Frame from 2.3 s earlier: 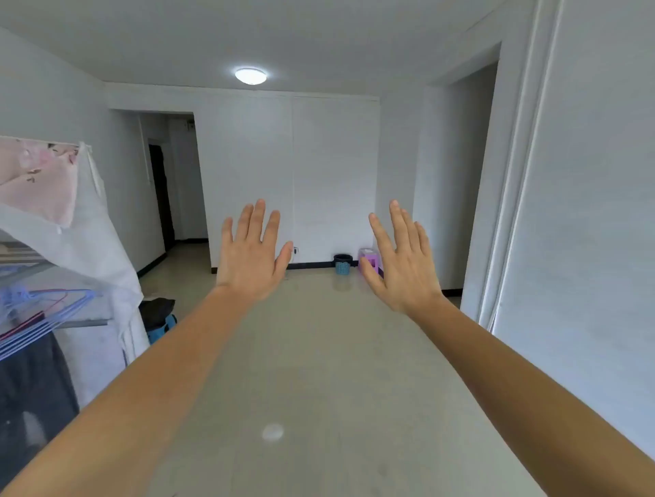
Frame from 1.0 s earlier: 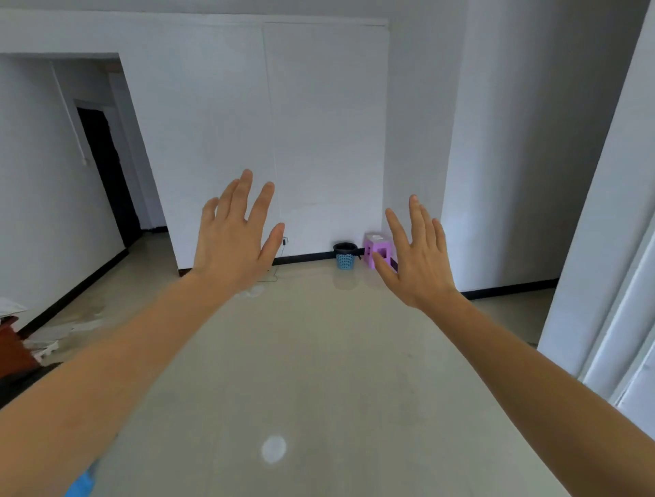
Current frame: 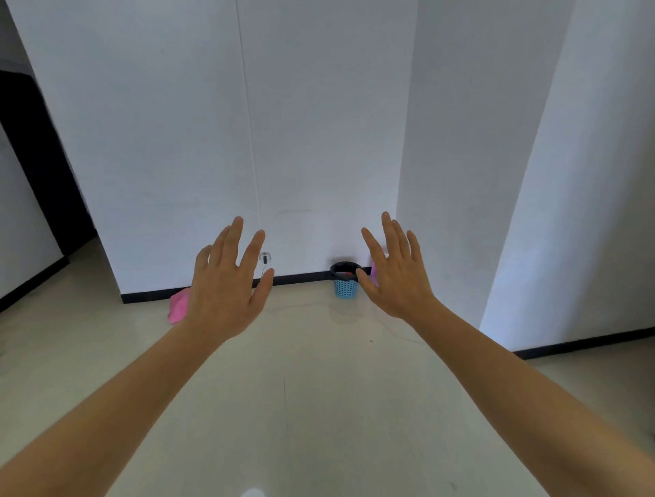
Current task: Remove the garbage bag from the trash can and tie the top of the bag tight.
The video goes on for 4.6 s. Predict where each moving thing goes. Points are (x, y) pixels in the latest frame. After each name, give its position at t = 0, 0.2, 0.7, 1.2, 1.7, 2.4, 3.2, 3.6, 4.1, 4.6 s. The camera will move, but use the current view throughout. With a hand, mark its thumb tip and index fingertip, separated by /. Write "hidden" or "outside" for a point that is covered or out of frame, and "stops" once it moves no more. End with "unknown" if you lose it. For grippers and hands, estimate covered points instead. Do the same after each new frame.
left hand: (268, 272)/(258, 237) (287, 231)/(280, 211) (328, 198)/(323, 187) (314, 188)/(309, 182) (341, 188)/(339, 184) (339, 232)/(336, 231) (331, 267)/(333, 270) (344, 263)/(345, 262) (339, 249)/(341, 245) (343, 255)/(334, 251)
right hand: (360, 271)/(368, 231) (359, 236)/(367, 209) (370, 206)/(378, 196) (349, 189)/(354, 183) (363, 195)/(369, 192) (361, 239)/(366, 240) (363, 267)/(358, 272) (355, 270)/(357, 269) (360, 248)/(360, 246) (357, 263)/(368, 262)

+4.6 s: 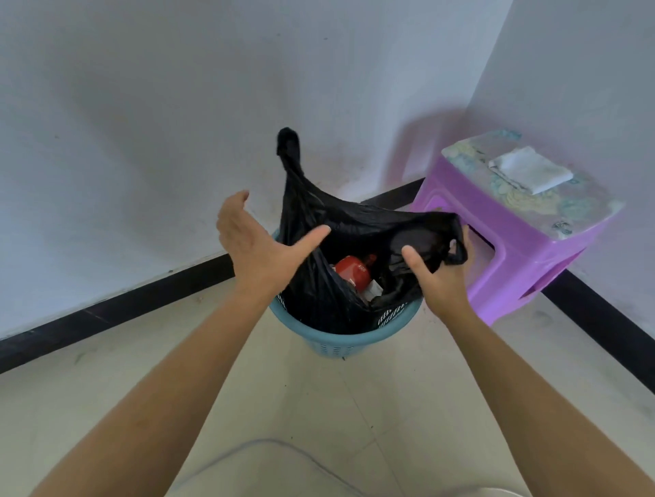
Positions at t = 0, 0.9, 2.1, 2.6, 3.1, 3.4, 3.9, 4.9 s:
filled black garbage bag: (348, 261) (346, 272) (331, 280) (331, 287) (337, 289) (339, 290) (331, 290) (332, 291)
left hand: (321, 225)/(254, 196) (279, 185)/(296, 206) (289, 199)/(311, 217) (339, 253)/(339, 241) (344, 236)/(356, 258) (346, 227)/(357, 249) (314, 248)/(307, 236) (304, 235)/(297, 228)
right hand: (402, 247)/(449, 221) (371, 231)/(389, 213) (379, 237)/(365, 247) (349, 254)/(361, 264) (398, 192)/(370, 208) (374, 201)/(368, 207) (356, 239)/(353, 237) (355, 233)/(335, 247)

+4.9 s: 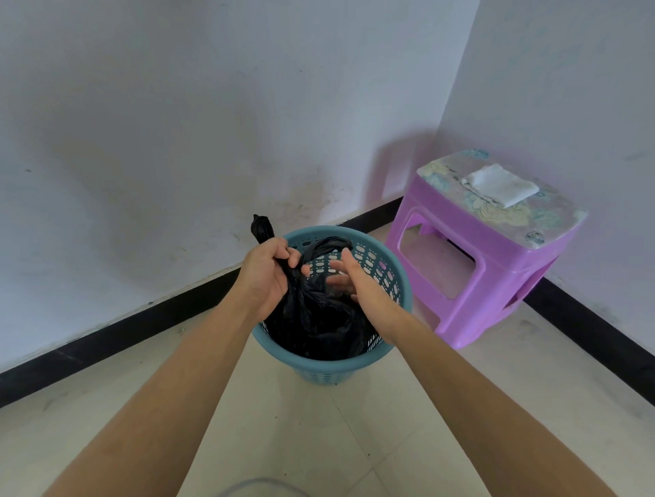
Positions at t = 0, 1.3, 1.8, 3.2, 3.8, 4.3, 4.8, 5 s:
filled black garbage bag: (319, 313) (334, 318) (332, 319) (331, 316) (330, 320) (326, 324) (330, 321) (334, 321)
left hand: (289, 258)/(282, 251) (287, 239)/(303, 245) (322, 312)/(295, 282) (297, 245)/(308, 248) (323, 244)/(332, 254) (319, 255)/(329, 268) (328, 263)/(338, 281) (314, 258)/(331, 260)
right hand: (339, 254)/(321, 268) (380, 222)/(372, 220) (366, 308)/(373, 288) (344, 255)/(341, 269) (326, 279)/(336, 288) (330, 290)/(326, 288) (385, 225)/(374, 228) (384, 236)/(381, 235)

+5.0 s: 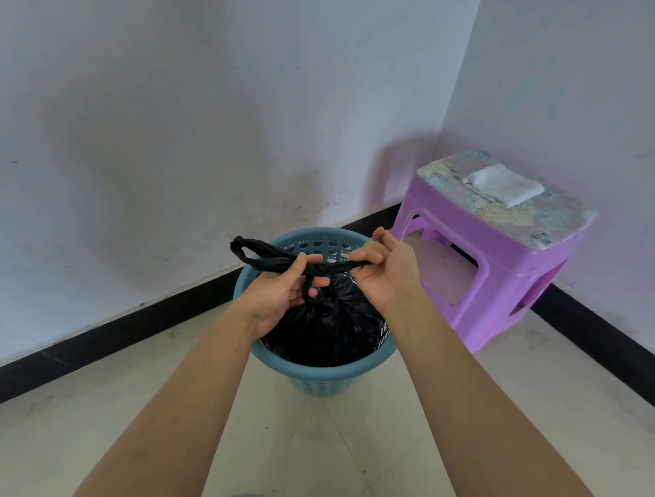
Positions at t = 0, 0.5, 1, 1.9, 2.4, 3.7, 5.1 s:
filled black garbage bag: (325, 323) (319, 323) (311, 308) (315, 324) (316, 322) (312, 320) hidden
left hand: (306, 255)/(324, 258) (289, 254)/(293, 275) (296, 271)/(276, 264) (311, 272)/(317, 259) (308, 274)/(303, 256) (278, 252)/(246, 236) unknown
right hand: (380, 234)/(376, 232) (352, 270)/(348, 268) (350, 259)/(349, 247) (316, 282)/(325, 282) (326, 280)/(323, 271) (344, 272)/(349, 279) unknown

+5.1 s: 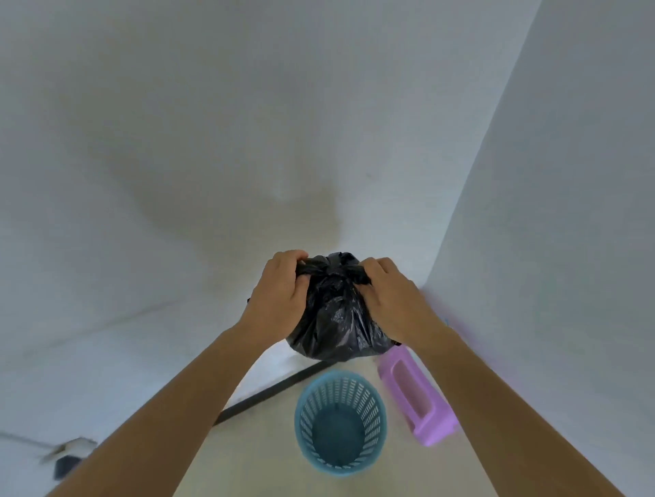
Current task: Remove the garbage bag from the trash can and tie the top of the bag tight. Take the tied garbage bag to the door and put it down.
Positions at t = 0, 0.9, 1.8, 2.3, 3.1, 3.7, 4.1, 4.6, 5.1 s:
filled black garbage bag: (336, 307) hidden hidden hidden hidden hidden outside outside outside

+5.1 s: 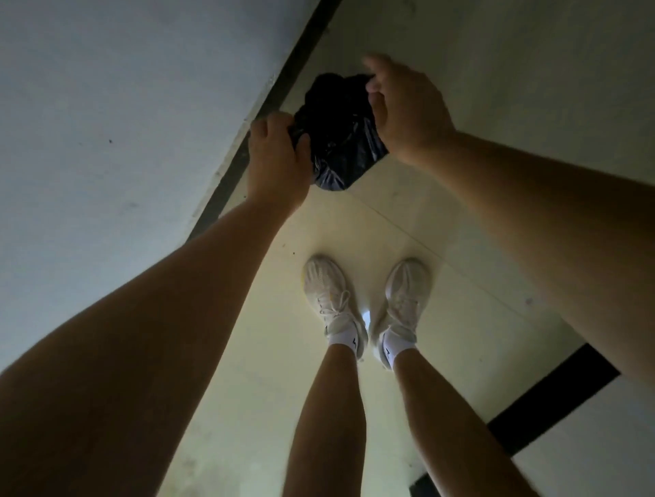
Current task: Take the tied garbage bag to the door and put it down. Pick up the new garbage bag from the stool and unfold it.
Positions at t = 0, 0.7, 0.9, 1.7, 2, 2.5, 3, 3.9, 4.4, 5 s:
filled black garbage bag: (338, 131) (319, 195) (319, 195) hidden hidden hidden hidden hidden hidden hidden

